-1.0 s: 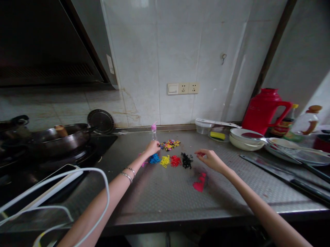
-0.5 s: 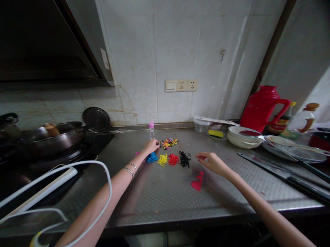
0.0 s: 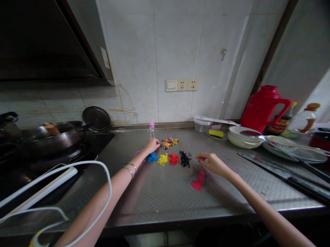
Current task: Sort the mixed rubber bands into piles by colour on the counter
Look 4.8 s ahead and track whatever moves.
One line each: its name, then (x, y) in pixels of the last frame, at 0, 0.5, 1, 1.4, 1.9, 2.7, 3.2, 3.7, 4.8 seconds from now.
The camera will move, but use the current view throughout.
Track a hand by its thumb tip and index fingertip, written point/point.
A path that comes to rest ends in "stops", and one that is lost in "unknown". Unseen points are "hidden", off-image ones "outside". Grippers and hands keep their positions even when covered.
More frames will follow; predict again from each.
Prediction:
pink rubber band: hidden hidden (161, 145) (151, 146) (139, 153) hidden hidden hidden hidden
left hand: (160, 144)/(160, 144) (160, 144)/(161, 145) (161, 145)/(162, 145) (152, 145)/(152, 147) (138, 155)/(139, 157) stops
right hand: (201, 160)/(196, 159) (201, 161)/(196, 160) (200, 161)/(196, 160) (191, 153)/(187, 152) (177, 144)/(174, 143) (170, 142)/(170, 144) (170, 142)/(171, 143) (171, 144)/(170, 144) (171, 149)/(170, 150)

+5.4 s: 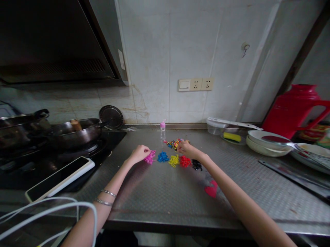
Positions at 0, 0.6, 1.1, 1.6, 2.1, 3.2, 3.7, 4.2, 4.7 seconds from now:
red rubber band: (165, 142) (165, 142) (166, 142) (166, 142) (168, 141) (178, 149) (179, 151) (182, 154) (180, 151)
pink rubber band: hidden hidden hidden hidden (167, 141) (177, 148) (178, 151) (181, 154) (178, 151)
left hand: (150, 151)/(151, 153) (156, 141)/(158, 142) (166, 142)/(166, 143) (165, 141)/(166, 142) (168, 142)/(168, 142) (177, 149)/(177, 150) (178, 153)/(179, 153) (182, 155)/(183, 156) (179, 152)/(180, 152)
right hand: (179, 150)/(178, 153) (183, 148)/(180, 150) (185, 149)/(182, 150) (186, 149)/(182, 150) (187, 149)/(183, 148) (181, 150)/(179, 151) (186, 147)/(184, 148) (185, 148)/(182, 149) (181, 153)/(177, 153)

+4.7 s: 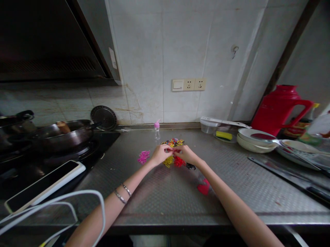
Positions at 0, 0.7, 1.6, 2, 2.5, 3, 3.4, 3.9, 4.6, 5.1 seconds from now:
pink rubber band: (172, 151) (159, 145) (142, 148) hidden hidden hidden hidden hidden hidden hidden
left hand: (173, 152)/(174, 152) (160, 147)/(160, 147) (141, 148)/(143, 149) (141, 147)/(143, 147) (138, 146)/(140, 143) (137, 147)/(140, 145) stops
right hand: (175, 153)/(171, 154) (178, 151)/(175, 151) (182, 155)/(178, 155) (185, 152)/(180, 152) (187, 148)/(183, 147) (186, 144)/(181, 140) (177, 142)/(175, 140) (169, 145)/(170, 142) (171, 137)/(170, 137) (184, 141)/(180, 141)

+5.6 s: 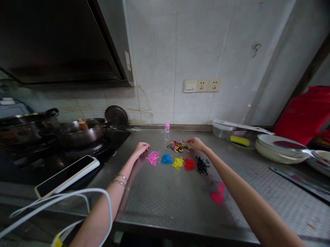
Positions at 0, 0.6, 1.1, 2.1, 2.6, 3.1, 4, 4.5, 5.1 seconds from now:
black rubber band: hidden hidden (185, 148) (186, 149) (193, 150) hidden hidden hidden hidden
left hand: (148, 147)/(150, 147) (148, 147)/(150, 147) (152, 144)/(155, 143) (169, 145)/(170, 146) (175, 150)/(176, 151) (174, 149)/(175, 149) (163, 146)/(165, 145) (166, 148)/(168, 147) (175, 151)/(177, 151)
right hand: (191, 144)/(186, 143) (193, 147)/(189, 144) (188, 147)/(184, 145) (190, 150)/(186, 150) (197, 149)/(193, 148) (197, 149)/(193, 147) (191, 146)/(188, 145) (182, 151)/(178, 151) (190, 144)/(187, 144)

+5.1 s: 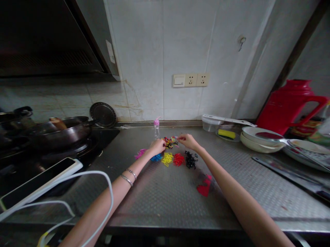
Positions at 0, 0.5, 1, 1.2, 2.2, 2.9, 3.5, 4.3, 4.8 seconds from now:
yellow rubber band: hidden hidden hidden hidden (170, 145) (168, 152) hidden hidden hidden
left hand: (165, 148)/(167, 148) (164, 148)/(166, 148) (164, 147)/(166, 147) (165, 152)/(167, 152) (156, 148)/(157, 147) (156, 148)/(157, 148) (155, 147)/(156, 146) (157, 144)/(158, 144) (163, 142)/(164, 143)
right hand: (179, 140)/(177, 140) (179, 141)/(177, 142) (180, 142)/(177, 142) (179, 143)/(177, 142) (172, 147)/(172, 148) (169, 154)/(168, 155) (173, 152)/(171, 152) (178, 147)/(177, 148) (186, 145)/(185, 146)

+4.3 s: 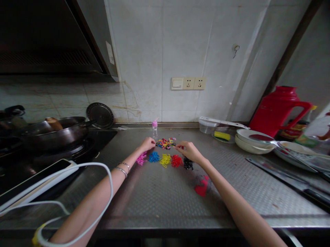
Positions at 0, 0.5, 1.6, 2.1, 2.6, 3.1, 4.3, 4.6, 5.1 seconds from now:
pink rubber band: hidden (161, 143) (154, 142) (138, 144) hidden hidden hidden hidden hidden
pink rubber band: hidden hidden hidden hidden hidden (174, 145) (145, 149) hidden hidden
left hand: (155, 145)/(156, 145) (161, 144)/(162, 144) (154, 144)/(156, 142) (137, 145)/(139, 144) (135, 146)/(138, 144) (134, 146)/(137, 144) (134, 145)/(137, 144) (139, 148)/(142, 146) (158, 147)/(158, 148)
right hand: (177, 148)/(175, 149) (184, 147)/(183, 147) (190, 147)/(189, 148) (187, 148)/(186, 148) (177, 148)/(175, 145) (176, 148)/(173, 145) (149, 151)/(144, 149) (170, 143)/(167, 142) (176, 145)/(174, 144)

